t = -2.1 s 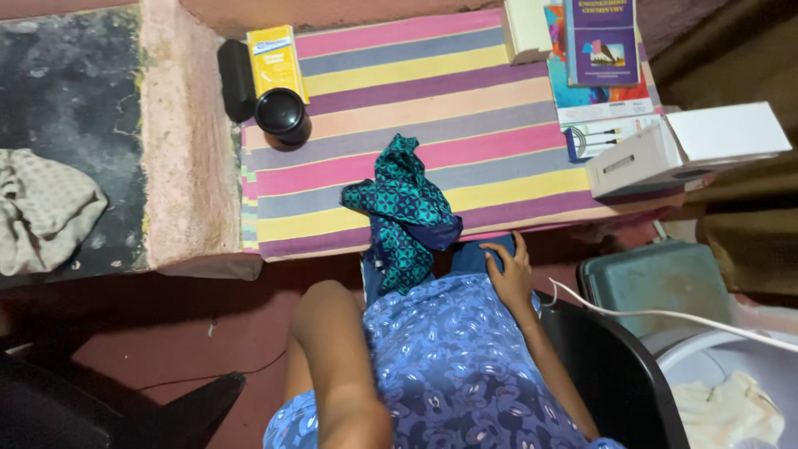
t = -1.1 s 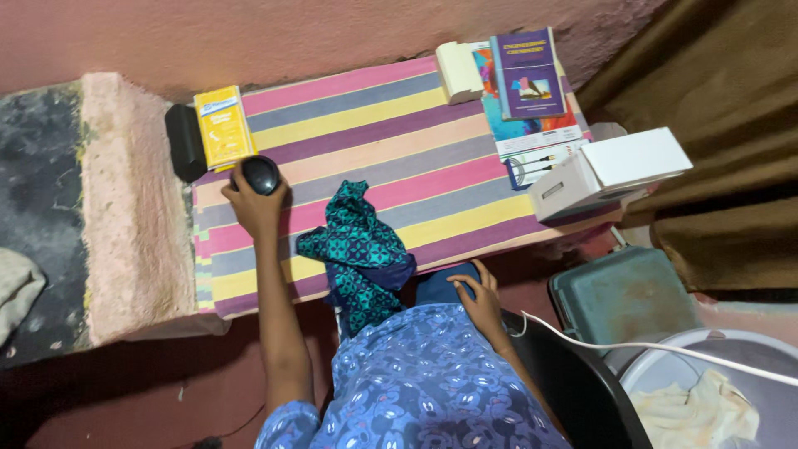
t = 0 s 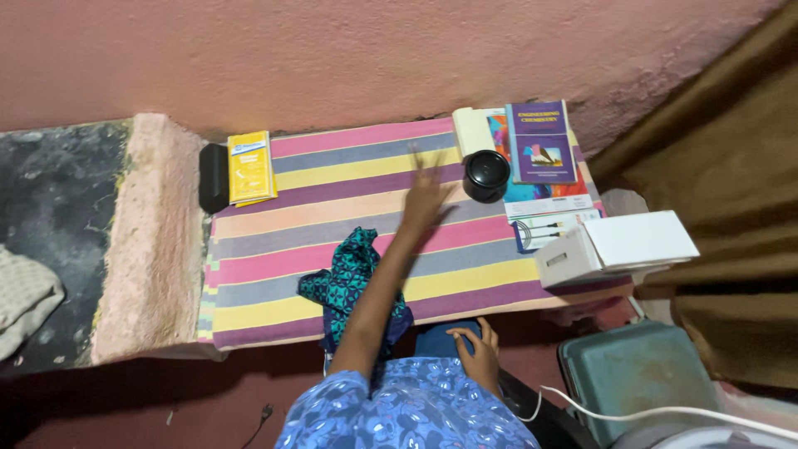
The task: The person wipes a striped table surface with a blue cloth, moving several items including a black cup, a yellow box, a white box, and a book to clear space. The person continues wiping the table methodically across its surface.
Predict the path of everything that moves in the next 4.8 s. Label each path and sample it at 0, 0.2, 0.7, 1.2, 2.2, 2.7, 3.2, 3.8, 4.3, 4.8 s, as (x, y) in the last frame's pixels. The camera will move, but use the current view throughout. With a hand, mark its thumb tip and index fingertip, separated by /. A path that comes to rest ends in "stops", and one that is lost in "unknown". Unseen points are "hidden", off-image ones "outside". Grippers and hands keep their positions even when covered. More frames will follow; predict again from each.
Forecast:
flat yellow box: (251, 167) (251, 167) (239, 159) (454, 233) (464, 253) (494, 241) stops
black glasses case: (213, 178) (213, 178) (213, 178) (213, 178) (213, 178) (213, 178) (213, 178) (210, 178) (365, 198) (448, 294)
left hand: (457, 190)/(449, 164) (326, 185)/(301, 163) (265, 189)/(260, 192) (440, 279)/(435, 255) (441, 276)/(444, 272) (475, 258)/(470, 246) (346, 230)/(334, 217) (238, 200)/(201, 187) (374, 219)/(350, 217) (434, 322)/(420, 302)
right hand: (454, 336)/(450, 332) (455, 333)/(451, 330) (450, 331)/(447, 326) (457, 249)/(462, 235) (472, 277)/(495, 257) (478, 294)/(505, 271) (479, 285)/(509, 268) (496, 286)/(517, 268) (478, 314)/(483, 294) (502, 353)/(503, 336)

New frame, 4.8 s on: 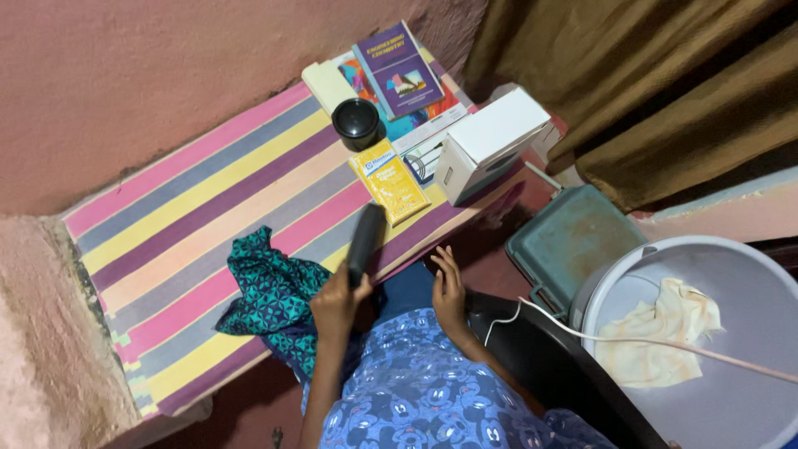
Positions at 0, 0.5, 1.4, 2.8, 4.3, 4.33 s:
teal and blue patterned cloth: (274, 294) (274, 294) (275, 278) (294, 171) (282, 188) (293, 180)
black glasses case: (365, 242) (417, 239) (408, 221) stops
left hand: (365, 274)/(344, 262) (399, 276)/(395, 253) (339, 299)/(297, 261) (194, 313)/(194, 319) (171, 345)/(184, 339) (174, 344)/(185, 338)
right hand: (438, 272)/(433, 257) (433, 263)/(443, 242) (428, 252)/(445, 219) (313, 200)/(289, 163) (308, 209)/(288, 199) (317, 204)/(297, 192)

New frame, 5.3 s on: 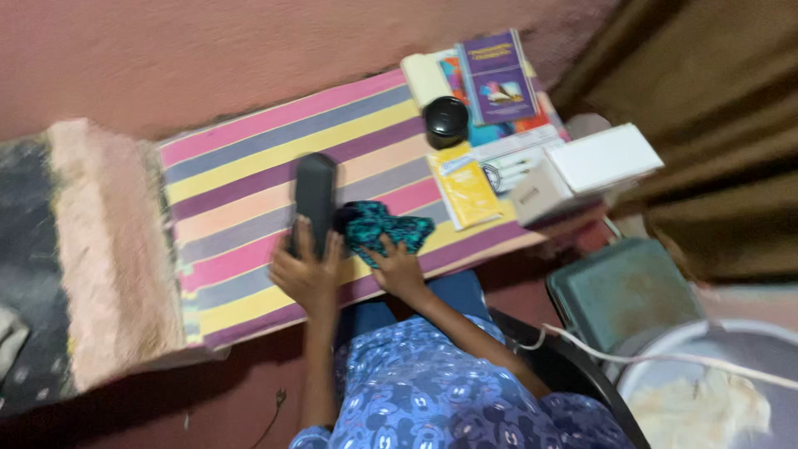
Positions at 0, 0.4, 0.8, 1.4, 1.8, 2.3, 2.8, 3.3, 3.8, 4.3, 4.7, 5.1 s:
teal and blue patterned cloth: (383, 229) (376, 237) (380, 239) (371, 237) (372, 239) (372, 240) (394, 241) (391, 237) (380, 234) (392, 252) (376, 251) (376, 251)
black cup: (445, 121) (445, 121) (445, 121) (445, 121) (445, 121) (445, 121) (442, 128) (332, 204) (177, 300) stops
flat yellow box: (465, 186) (465, 186) (465, 186) (465, 186) (465, 186) (465, 186) (465, 186) (465, 186) (465, 186) (465, 186) (465, 194) (431, 165)
black glasses case: (314, 203) (171, 179) (159, 169) stops
white and teal box: (586, 173) (586, 173) (586, 173) (555, 214) (149, 230) (119, 236) (118, 229) stops
left hand: (334, 237)/(301, 224) (199, 190)/(171, 183) (347, 181)/(299, 159) (488, 259)/(501, 237) (203, 262)/(152, 254) (184, 247)/(117, 269) (449, 156)/(424, 108) (358, 219)/(313, 196) (215, 290)/(156, 311) (354, 217)/(322, 207) (453, 194)/(423, 185) (416, 173)/(398, 165)
right hand: (373, 269)/(367, 250) (368, 275)/(360, 257) (368, 277)/(359, 260) (364, 272)/(351, 255) (366, 275)/(353, 257) (375, 270)/(359, 255) (391, 270)/(391, 264) (390, 266)/(388, 259) (390, 260)/(383, 249) (389, 282)/(390, 276) (395, 275)/(398, 268) (392, 278)/(396, 271)

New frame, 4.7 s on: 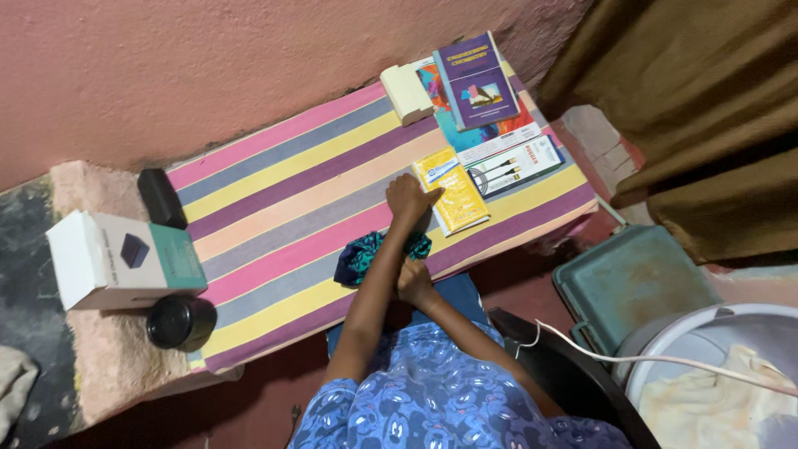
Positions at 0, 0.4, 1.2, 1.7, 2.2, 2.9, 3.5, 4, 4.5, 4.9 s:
teal and blue patterned cloth: (372, 256) (372, 255) (384, 253) (387, 258) (385, 262) (391, 255) (390, 257) (409, 255) (375, 259) (392, 255)
flat yellow box: (453, 191) (415, 166) (213, 220) (196, 186) (203, 187) stops
cream rectangular case: (407, 94) (407, 94) (407, 94) (407, 94) (407, 94) (372, 145) (216, 266) (217, 255) stops
white cable package: (514, 167) (514, 167) (514, 167) (514, 167) (514, 167) (514, 167) (514, 167) (514, 167) (487, 181) (250, 236)
left hand: (442, 192)/(412, 186) (402, 174)/(383, 169) (223, 235)/(190, 234) (193, 202)/(171, 188) (357, 134)/(339, 101) (386, 178)/(386, 152) (253, 282)/(235, 263) (421, 204)/(408, 179) (477, 213)/(486, 194) (282, 262)/(272, 251)
right hand: (392, 277)/(394, 270) (390, 281)/(392, 273) (394, 277)/(400, 275) (390, 285)/(401, 282) (390, 292)/(399, 289) (391, 285)/(401, 283) stops

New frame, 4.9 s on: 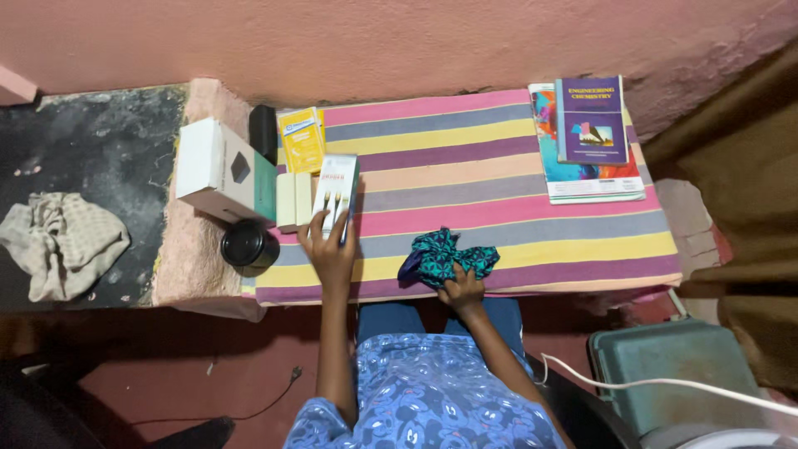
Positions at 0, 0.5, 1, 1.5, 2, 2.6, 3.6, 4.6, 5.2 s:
teal and blue patterned cloth: (446, 258) (446, 259) (445, 264) (416, 267) (460, 272) (437, 264) (463, 266) (488, 227) (650, 230)
purple chemistry book: (591, 120) (591, 120) (591, 120) (593, 128) (517, 138) (378, 137) (384, 142) hidden hidden
notebook with colorful portrait cover: (586, 172) (586, 172) (586, 172) (586, 172) (586, 172) (586, 172) (556, 161) (389, 158) (389, 154)
left hand: (354, 226)/(349, 213) (348, 231)/(336, 214) (474, 175)/(466, 158) (607, 164)/(564, 115) (515, 163)/(491, 136) (389, 165)/(350, 144) (522, 180)/(513, 158) (411, 217)/(393, 192) (414, 219)/(397, 196)
right hand: (438, 285)/(449, 283) (439, 285)/(451, 285) (431, 289)/(441, 293) (432, 289)/(440, 291) (434, 292)/(441, 292) (432, 292)/(441, 296) (433, 293)/(442, 286) (476, 251)/(475, 238) (621, 234)/(657, 232)

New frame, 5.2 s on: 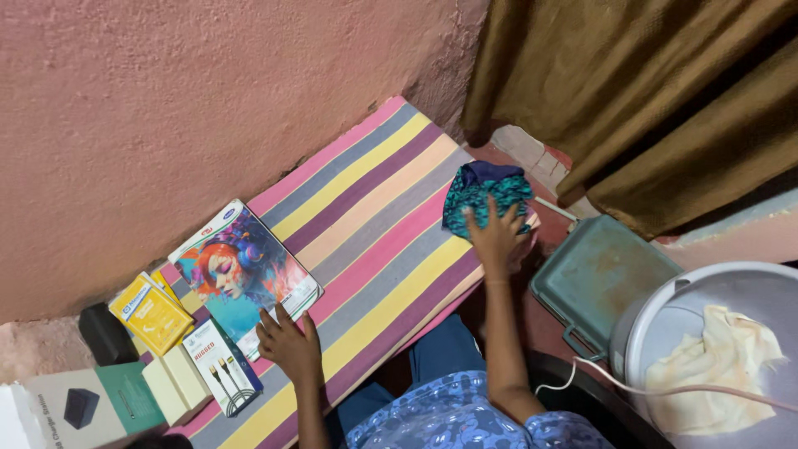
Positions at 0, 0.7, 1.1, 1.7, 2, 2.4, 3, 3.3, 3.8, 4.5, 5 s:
teal and blue patterned cloth: (486, 197) (347, 180) (426, 131) (499, 157) (365, 295) (462, 237) (305, 408) (380, 268) (251, 424) (385, 304) (331, 354)
left hand: (305, 314)/(276, 305) (307, 316)/(276, 308) (308, 313)/(278, 305) (304, 313)/(273, 305) (298, 320)/(268, 316) (310, 429)/(301, 421) outside/(280, 444) (286, 446)/(283, 439) outside (278, 439)/(258, 438) (285, 378)/(284, 372)
right hand: (471, 213)/(492, 196) (375, 188)/(356, 185) (398, 162)/(393, 145) (477, 195)/(479, 172) (399, 340)/(379, 333) (474, 273)/(470, 256) (373, 372)/(352, 383) (429, 292)/(414, 290) outside (391, 324)/(383, 298) (344, 370)/(321, 356)

